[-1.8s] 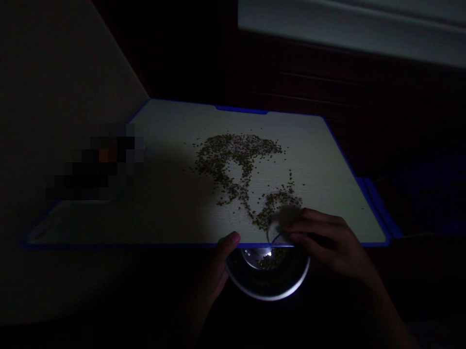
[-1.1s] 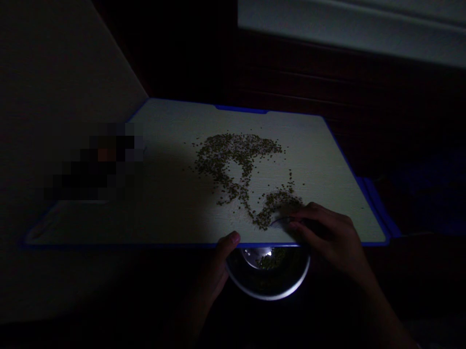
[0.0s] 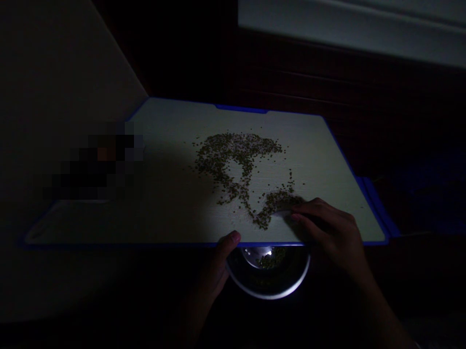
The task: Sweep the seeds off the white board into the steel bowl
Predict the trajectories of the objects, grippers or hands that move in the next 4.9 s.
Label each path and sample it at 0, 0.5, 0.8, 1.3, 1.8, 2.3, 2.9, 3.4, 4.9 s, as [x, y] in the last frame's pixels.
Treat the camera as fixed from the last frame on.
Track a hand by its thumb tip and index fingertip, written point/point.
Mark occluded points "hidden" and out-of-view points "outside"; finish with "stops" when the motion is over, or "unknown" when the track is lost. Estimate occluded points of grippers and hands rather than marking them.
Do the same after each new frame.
small clear plastic scraper: [284, 212] [283, 218] [282, 219] [281, 230] [281, 232] [280, 222] [280, 229] stops
right hand: [296, 219]/[288, 213] [295, 223]/[288, 218] [295, 225]/[289, 219] [292, 233]/[287, 230] [293, 236]/[288, 234] [293, 226]/[288, 221] [292, 233]/[287, 230] [293, 238]/[289, 235] [292, 235]/[289, 232]

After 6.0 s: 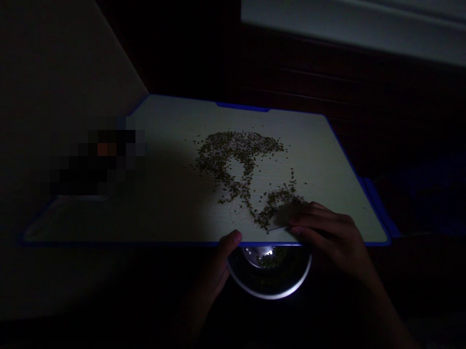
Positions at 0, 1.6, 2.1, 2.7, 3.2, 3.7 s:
left hand: [241, 230]/[247, 235] [241, 231]/[247, 227] [244, 233]/[247, 225] [239, 232]/[242, 220] [239, 231]/[247, 229] [240, 231]/[246, 232]

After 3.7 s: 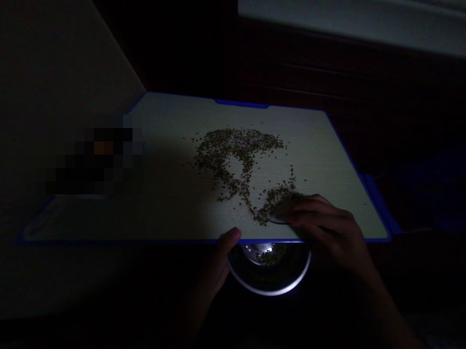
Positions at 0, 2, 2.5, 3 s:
small clear plastic scraper: [280, 217] [283, 228] [282, 231] [281, 220]

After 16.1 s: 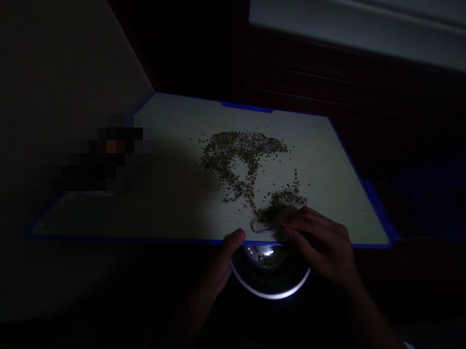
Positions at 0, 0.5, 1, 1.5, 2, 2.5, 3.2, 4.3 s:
small clear plastic scraper: [266, 225] [282, 210] [284, 221] [277, 233] [280, 223] [278, 225] [277, 228] [270, 225]
left hand: [246, 228]/[253, 230] [245, 229]/[248, 233] [242, 230]/[249, 234] [243, 231]/[246, 237] [244, 229]/[249, 233] stops
right hand: [287, 233]/[278, 228] [300, 215]/[295, 211] [297, 220]/[294, 220] [292, 229]/[286, 229] [295, 222]/[290, 220] [291, 225]/[285, 222] [291, 227]/[285, 225] [289, 231]/[281, 228]

